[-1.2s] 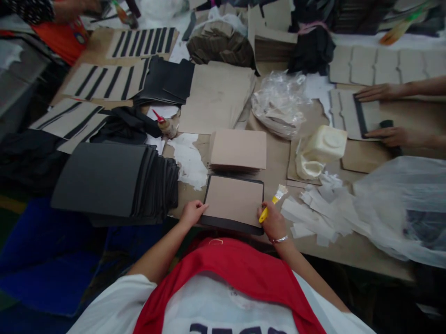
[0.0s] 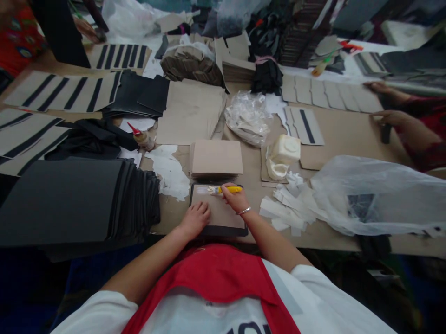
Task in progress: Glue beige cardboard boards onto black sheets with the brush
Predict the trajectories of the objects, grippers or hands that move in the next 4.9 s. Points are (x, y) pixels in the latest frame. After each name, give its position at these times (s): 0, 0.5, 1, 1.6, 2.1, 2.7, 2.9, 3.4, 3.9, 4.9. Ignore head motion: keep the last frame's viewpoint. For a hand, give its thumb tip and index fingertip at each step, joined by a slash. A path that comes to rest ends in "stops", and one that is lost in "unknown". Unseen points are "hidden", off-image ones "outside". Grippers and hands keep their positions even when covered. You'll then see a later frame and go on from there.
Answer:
yellow-handled glue brush: (224, 190) (282, 199) (271, 216) (286, 207) (251, 186) (247, 183) (254, 185) (241, 193) (234, 194) (258, 202)
white paper strip: hidden hidden hidden (259, 217) (218, 191) (217, 190) (218, 190) (218, 190) (218, 190) hidden
black sheet: (56, 201) (56, 201) (56, 201) (56, 201) (56, 201) (56, 201) (56, 201) (56, 201) (77, 197) (210, 208)
left hand: (208, 221)/(210, 211) (218, 220)/(222, 207) (219, 220)/(222, 208) (253, 228)/(248, 229) (201, 190)/(198, 195) (200, 188)/(197, 194) (199, 188)/(195, 186) (206, 206)/(198, 191) (42, 200)/outside (182, 216)/(177, 215)
right hand: (223, 187)/(221, 190) (281, 197)/(275, 192) (268, 217)/(265, 213) (271, 209)/(276, 205) (239, 191)/(241, 187) (236, 190)/(238, 184) (242, 189)/(245, 182) (238, 204)/(231, 198) (224, 206)/(221, 198) (241, 207)/(248, 201)

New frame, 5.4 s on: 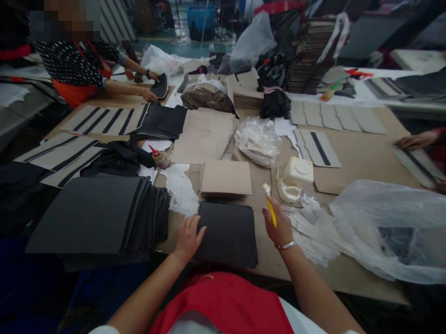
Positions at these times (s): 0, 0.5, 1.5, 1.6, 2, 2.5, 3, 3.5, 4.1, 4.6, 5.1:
yellow-handled glue brush: (270, 204) (223, 163) (279, 204) (288, 203) (270, 199) (281, 221) (266, 229) (265, 228) (262, 226) stops
beige cardboard board: (226, 177) (226, 177) (228, 176) (228, 176) (221, 159) (235, 209) (225, 229) stops
left hand: (204, 226)/(201, 216) (236, 205)/(234, 189) (231, 194)/(230, 186) (231, 193)/(230, 187) (217, 180)/(213, 175) (196, 214)/(197, 214) (195, 237)/(194, 240) (196, 238)/(195, 241) (198, 239)/(195, 242) (197, 237)/(195, 241) (194, 237)/(194, 224)
right hand: (263, 207)/(264, 198) (217, 162)/(218, 165) (276, 207)/(273, 199) (285, 206)/(285, 197) (257, 200)/(259, 198) (266, 223)/(272, 220) (254, 234)/(256, 232) (252, 232)/(254, 231) (252, 233)/(252, 230) (251, 232)/(251, 228) (250, 232)/(254, 226)

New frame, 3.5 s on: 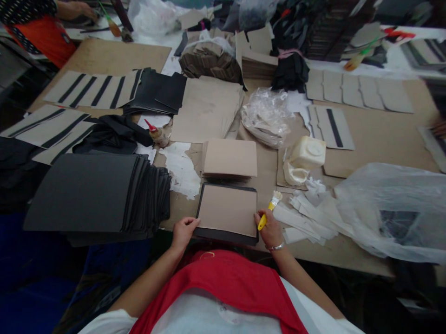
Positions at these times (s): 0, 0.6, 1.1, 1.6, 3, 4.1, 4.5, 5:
yellow-handled glue brush: (269, 211) (266, 209) (268, 208) (267, 206) (260, 198) (297, 226) (307, 213) (268, 196)
white paper strip: hidden hidden hidden hidden hidden hidden (274, 228) (230, 195)
left hand: (199, 220)/(197, 222) (201, 220)/(198, 223) (199, 218)/(198, 222) (196, 218)/(196, 205) (221, 221)/(220, 206) (229, 221)/(230, 207) (274, 236)/(268, 237) (209, 190)/(206, 187)
right hand: (255, 215)/(257, 213) (256, 215)/(255, 212) (254, 214)/(254, 211) (253, 214)/(257, 208) (257, 196)/(256, 197) (285, 223)/(287, 219) (288, 215)/(299, 209) (254, 201)/(258, 195)

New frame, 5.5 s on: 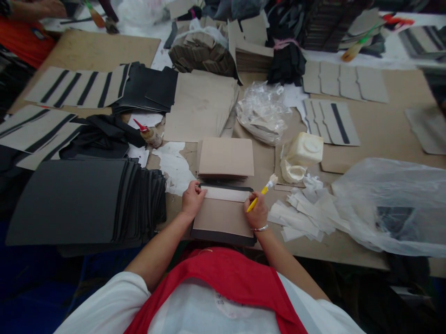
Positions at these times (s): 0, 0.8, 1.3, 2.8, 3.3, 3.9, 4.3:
yellow-handled glue brush: (262, 193) (274, 197) (260, 204) (228, 221) (271, 211) (276, 175) (221, 153)
black sheet: (66, 201) (66, 201) (66, 201) (145, 221) (227, 217) stops
left hand: (205, 190)/(201, 184) (215, 197)/(219, 188) (206, 210)/(199, 193) (187, 269)/(194, 254) (212, 249)/(218, 231) (222, 243)/(221, 224) (240, 191)/(238, 171)
right hand: (250, 200)/(252, 193) (258, 205)/(259, 195) (251, 213)/(249, 206) (212, 239)/(216, 222) (256, 218)/(259, 211) (275, 174)/(269, 170) (217, 151)/(216, 155)

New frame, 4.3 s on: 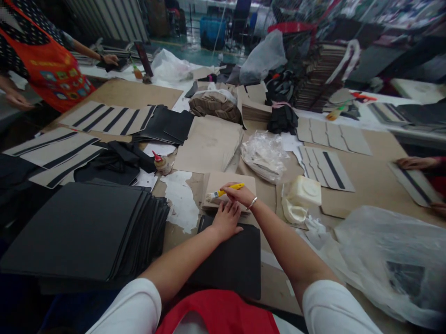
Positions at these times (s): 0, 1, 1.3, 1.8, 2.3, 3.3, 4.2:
yellow-handled glue brush: (226, 190) (282, 220) (241, 246) (233, 234) (277, 295) (296, 234) (278, 269)
beige cardboard board: (229, 192) (229, 192) (229, 192) (229, 192) (229, 192) (228, 183) (230, 260)
left hand: (242, 229)/(241, 208) (243, 230)/(241, 212) (243, 297)/(249, 280) (240, 294)/(245, 276) (240, 296)/(245, 277) (233, 195)/(233, 196) (200, 260)/(197, 267)
right hand: (223, 189)/(222, 191) (283, 217)/(279, 218) (240, 244)/(238, 243) (233, 230)/(232, 229) (274, 291)/(271, 294) (292, 232)/(286, 227) (267, 273)/(268, 270)

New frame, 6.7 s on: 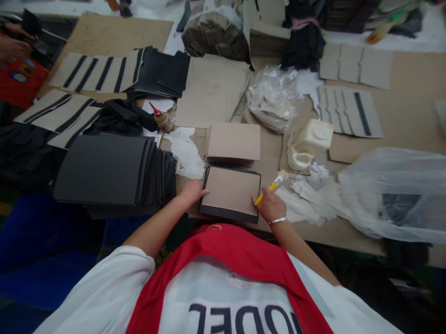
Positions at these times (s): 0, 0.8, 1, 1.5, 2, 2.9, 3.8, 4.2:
yellow-handled glue brush: (270, 188) (268, 186) (267, 182) (251, 179) (258, 184) (233, 188) (241, 183) (271, 188)
black sheet: (100, 170) (100, 170) (100, 170) (100, 170) (100, 170) (101, 175) (169, 185) (217, 197)
left hand: (207, 192)/(199, 192) (211, 196)/(206, 182) (209, 204)/(203, 191) (223, 188)/(219, 175) (138, 202)/(125, 186) (133, 194)/(121, 186) (194, 221)/(203, 207) (248, 223)/(252, 218)
right hand: (255, 197)/(263, 192) (254, 191)/(257, 184) (254, 189)/(257, 181) (244, 189)/(239, 183) (247, 194)/(245, 187) (224, 201)/(220, 193) (228, 192)/(229, 183) (255, 193)/(258, 188)

